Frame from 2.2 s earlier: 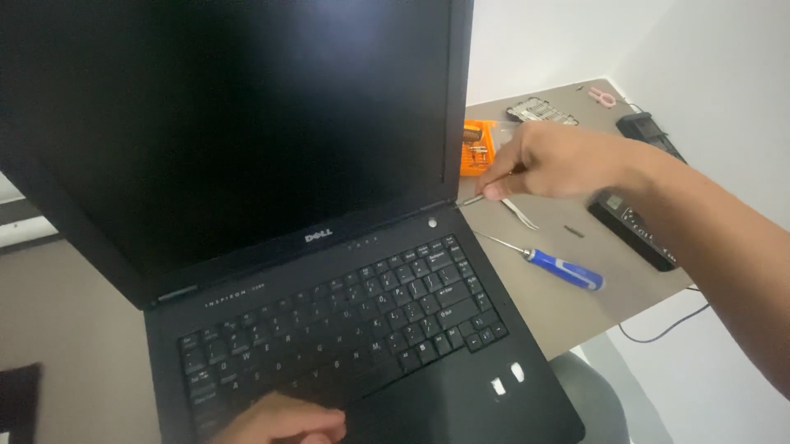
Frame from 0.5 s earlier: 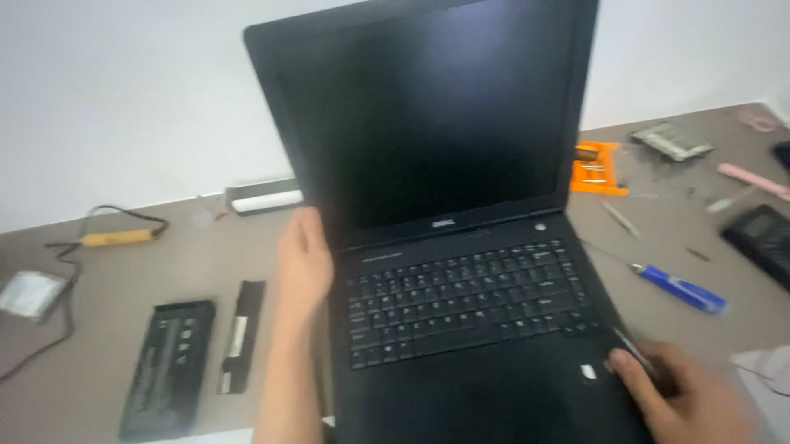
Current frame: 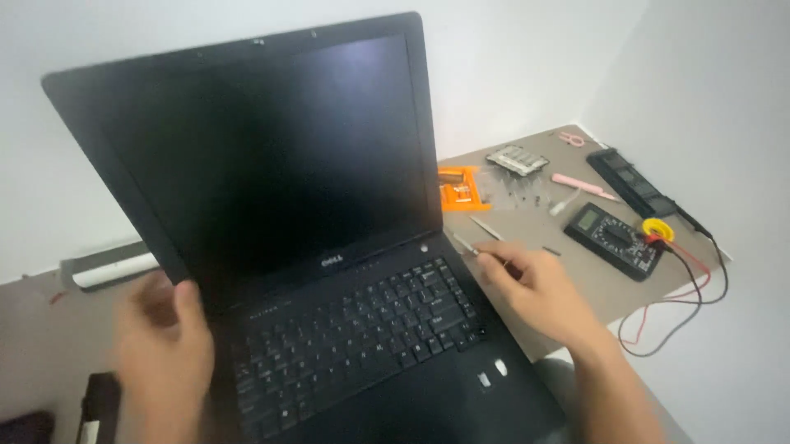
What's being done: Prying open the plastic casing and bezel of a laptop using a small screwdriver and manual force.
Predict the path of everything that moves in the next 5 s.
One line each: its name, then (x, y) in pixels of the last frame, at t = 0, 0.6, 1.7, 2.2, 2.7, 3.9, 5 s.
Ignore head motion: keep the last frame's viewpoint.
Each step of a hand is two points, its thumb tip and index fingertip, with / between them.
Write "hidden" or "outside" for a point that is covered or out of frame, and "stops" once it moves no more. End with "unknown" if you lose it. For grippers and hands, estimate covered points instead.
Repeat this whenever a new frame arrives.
slim gray precision screwdriver: (484, 255) (486, 288) (611, 252) (567, 255) (511, 286) (480, 255) (473, 248)
left hand: (185, 286)/(160, 281) (459, 277)/(426, 307) (571, 229)/(564, 225) (542, 234)/(546, 237) (473, 267)/(484, 273) (335, 278)/(342, 267) (160, 237)/(121, 236)
right hand: (484, 260)/(471, 254) (493, 293)/(470, 284) (611, 249)/(609, 251) (578, 261)/(569, 279) (520, 290)/(515, 298) (488, 260)/(477, 295) (484, 248)/(479, 276)

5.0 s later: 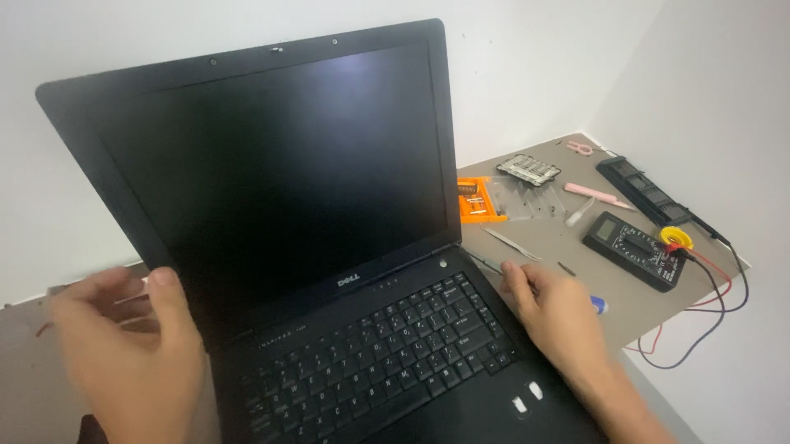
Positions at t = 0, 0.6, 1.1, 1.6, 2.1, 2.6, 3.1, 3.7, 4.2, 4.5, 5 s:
slim gray precision screwdriver: (496, 269) (482, 266) (498, 265) (492, 262) (495, 263) (489, 265) (488, 268) (473, 259) (479, 265) (473, 264) (480, 264)
left hand: (163, 273)/(119, 274) (141, 278)/(111, 270) (147, 273)/(179, 307) (140, 278)/(174, 297) (142, 278)/(176, 294) (149, 279)/(176, 304) (144, 282)/(177, 305) (140, 282)/(147, 281) (150, 284)/(177, 298) (158, 297)/(174, 293) (179, 314)/(173, 303)
right hand: (509, 269)/(503, 298) (492, 274)/(506, 287) (506, 245)/(495, 288) (484, 269)/(490, 262) (485, 260)/(504, 271) (478, 272)/(501, 263) (475, 270)/(495, 264) (475, 255)/(490, 277) (491, 253)/(507, 289) (482, 264)/(492, 276) (496, 268)/(498, 290)

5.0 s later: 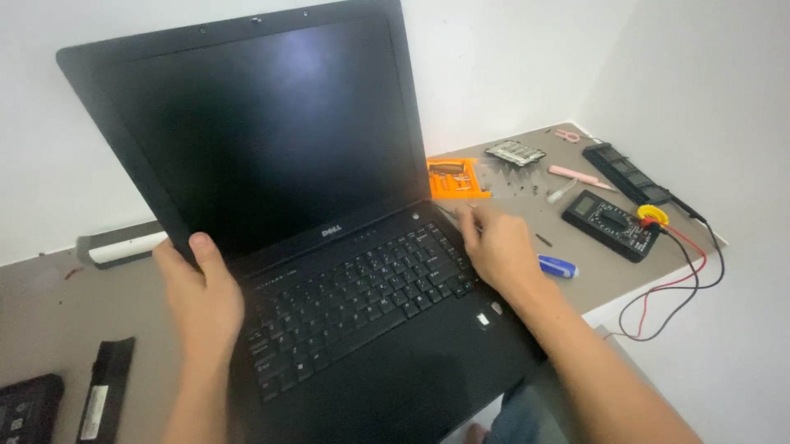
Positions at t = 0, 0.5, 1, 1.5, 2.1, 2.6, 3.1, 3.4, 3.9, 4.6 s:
slim gray precision screwdriver: (453, 215) (451, 218) (460, 209) (472, 206) (467, 204) (469, 207) (471, 210) (473, 211) (469, 208) (463, 202)
left hand: (198, 236)/(190, 238) (192, 242)/(171, 240) (192, 237)/(180, 234) (193, 237)/(188, 250) (211, 236)/(204, 250) (212, 239)/(200, 256) (212, 237)/(202, 254) (213, 239)/(205, 255) (213, 237)/(203, 253) (212, 238)/(206, 259)
right hand: (467, 216)/(470, 237) (463, 218)/(469, 238) (446, 211)/(456, 204) (451, 203)/(472, 192) (461, 210)/(478, 186) (464, 212)/(477, 189) (468, 217)/(471, 210) (467, 214)/(471, 209) (456, 215)/(484, 175) (460, 204)/(483, 166)

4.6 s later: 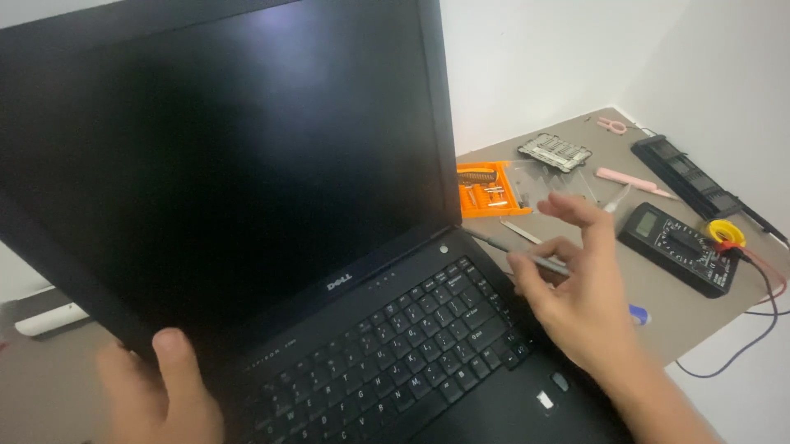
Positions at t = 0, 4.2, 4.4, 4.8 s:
black Dell laptop: (323, 265) hidden (308, 242) (307, 247)
slim gray precision screwdriver: (521, 254) outside outside outside
right hand: (517, 257)/(550, 204) outside outside outside

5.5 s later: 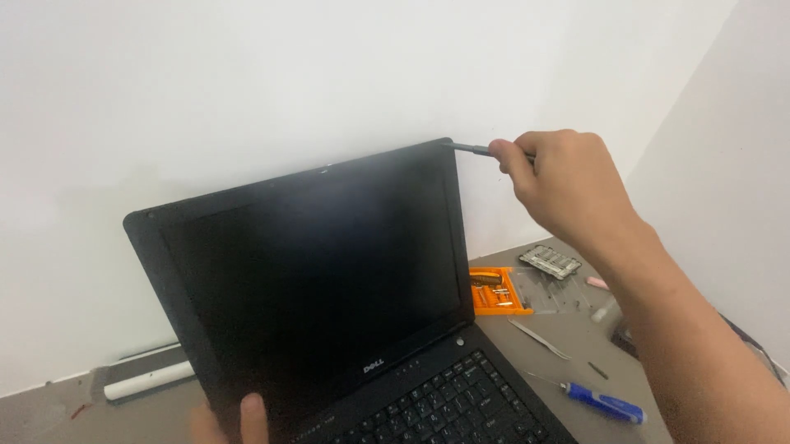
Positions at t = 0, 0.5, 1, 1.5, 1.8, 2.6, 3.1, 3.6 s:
slim gray precision screwdriver: (491, 150) (487, 148) (503, 134) (502, 140) (501, 137) (500, 146) (499, 142) (508, 146)
right hand: (499, 145)/(513, 188) (489, 155)/(497, 147) (467, 158)/(497, 83) (511, 159)/(503, 81) (513, 149)/(512, 74) (513, 136)/(528, 114) (508, 122)/(528, 162) (516, 160)/(530, 152)

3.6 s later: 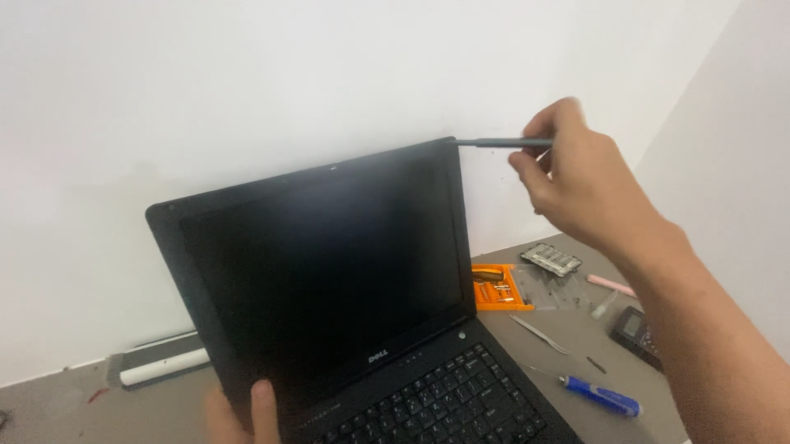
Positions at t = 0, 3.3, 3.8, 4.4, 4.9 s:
slim gray precision screwdriver: (511, 143) (650, 313) (650, 304) (433, 160) (430, 163)
right hand: (519, 157)/(533, 149) (669, 316)/(658, 320) (672, 303)/(656, 320) (444, 153)/(448, 167) (443, 154)/(449, 169)

